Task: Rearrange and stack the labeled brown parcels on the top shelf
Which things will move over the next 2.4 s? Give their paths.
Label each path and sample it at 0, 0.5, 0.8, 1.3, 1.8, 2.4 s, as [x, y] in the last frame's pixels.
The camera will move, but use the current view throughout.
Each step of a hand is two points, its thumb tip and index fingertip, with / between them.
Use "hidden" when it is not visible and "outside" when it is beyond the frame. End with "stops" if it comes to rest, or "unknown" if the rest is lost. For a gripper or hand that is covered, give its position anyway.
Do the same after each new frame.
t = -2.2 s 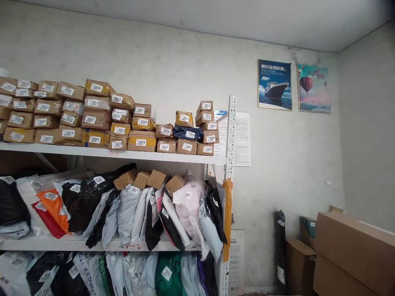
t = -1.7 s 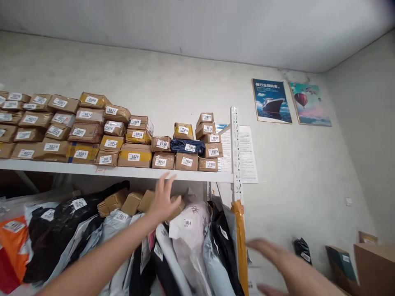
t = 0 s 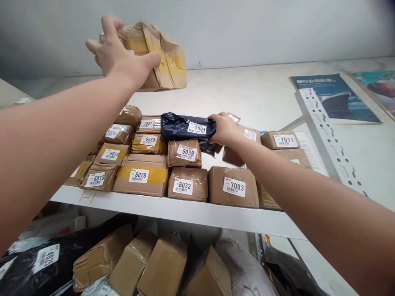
yellow-taped brown parcel 7005: [151, 58] [176, 95] [179, 98] [196, 108] [163, 100] [159, 105]
small brown box 7013: [232, 118] [232, 118] [232, 118] [219, 155] [218, 152] [225, 139]
left hand: [147, 67]/[121, 28] [181, 103]/[163, 76] [191, 99]/[171, 78] [203, 103]/[187, 94] [171, 96]/[153, 82] [174, 105]/[151, 91]
right hand: [210, 141]/[207, 120] [205, 145]/[200, 119] [210, 147]/[211, 109] [217, 147]/[217, 137] [217, 147]/[223, 140] [221, 144]/[230, 134]

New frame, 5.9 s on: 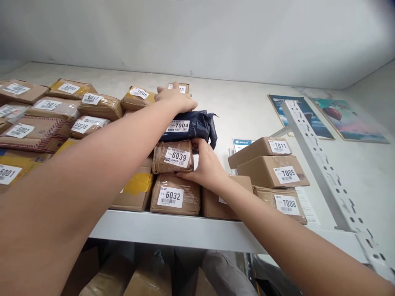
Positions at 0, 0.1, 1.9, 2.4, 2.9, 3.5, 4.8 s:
long brown parcel 6039: [173, 157] [174, 157] hidden hidden [212, 86] [201, 108] [198, 126]
small brown box 7013: hidden [178, 87] [174, 93] [168, 98] [161, 98] [160, 93] [170, 48]
small brown box 7012: hidden [183, 99] [183, 110] [178, 115] [171, 112] [169, 107] [175, 79]

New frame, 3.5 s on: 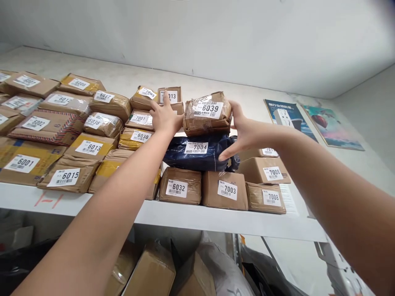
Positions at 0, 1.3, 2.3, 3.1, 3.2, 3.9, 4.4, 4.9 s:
long brown parcel 6039: [207, 113] [202, 128] [183, 129] [175, 131] stops
small brown box 7013: [170, 96] [182, 57] [188, 99] [183, 97] stops
small brown box 7012: [177, 109] [184, 84] [187, 111] [180, 110] stops
small brown box 7011: [264, 153] [264, 153] [264, 153] [264, 153] [264, 153] [264, 153] [264, 153] [275, 126]
brown box 7009: [267, 171] [267, 171] [267, 171] [267, 171] [267, 171] [267, 171] [267, 171] [271, 146]
taped brown parcel 7008: [267, 198] [267, 198] [267, 198] [267, 198] [267, 198] [267, 198] [270, 195] [270, 171]
left hand: [181, 110]/[165, 91] [192, 90]/[176, 48] [197, 112]/[180, 95] [210, 112]/[194, 87] [232, 132]/[232, 107] [243, 200]/[229, 172] [247, 207]/[244, 180] [247, 208]/[245, 182]
right hand: [222, 150]/[217, 105] [206, 143]/[208, 117] [173, 136]/[189, 118] [255, 160]/[291, 144] [252, 171]/[283, 154] [246, 179]/[272, 162] [255, 188]/[277, 168] [258, 165]/[279, 148]

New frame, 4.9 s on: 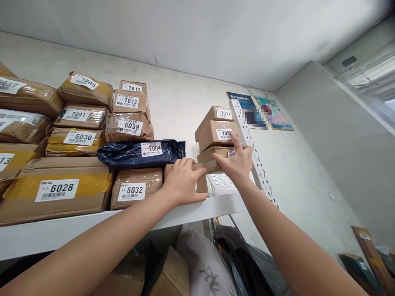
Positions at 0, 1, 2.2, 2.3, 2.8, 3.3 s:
small brown box 7011: [219, 115] [192, 107] [186, 109] [187, 109] [177, 107] [167, 104]
brown box 7009: [220, 134] [194, 124] [190, 125] [191, 124] [181, 121] [173, 119]
taped brown parcel 7008: [219, 158] [196, 147] stops
left hand: [208, 194]/[206, 171] [206, 118]/[184, 97] [202, 132]/[180, 102] [201, 130]/[177, 103] [196, 129]/[171, 102] [186, 127]/[158, 99]
right hand: [215, 153]/[231, 135] [183, 145]/[208, 126] [200, 143]/[202, 131] [196, 143]/[197, 131] [183, 141]/[187, 139] [182, 132]/[186, 131]

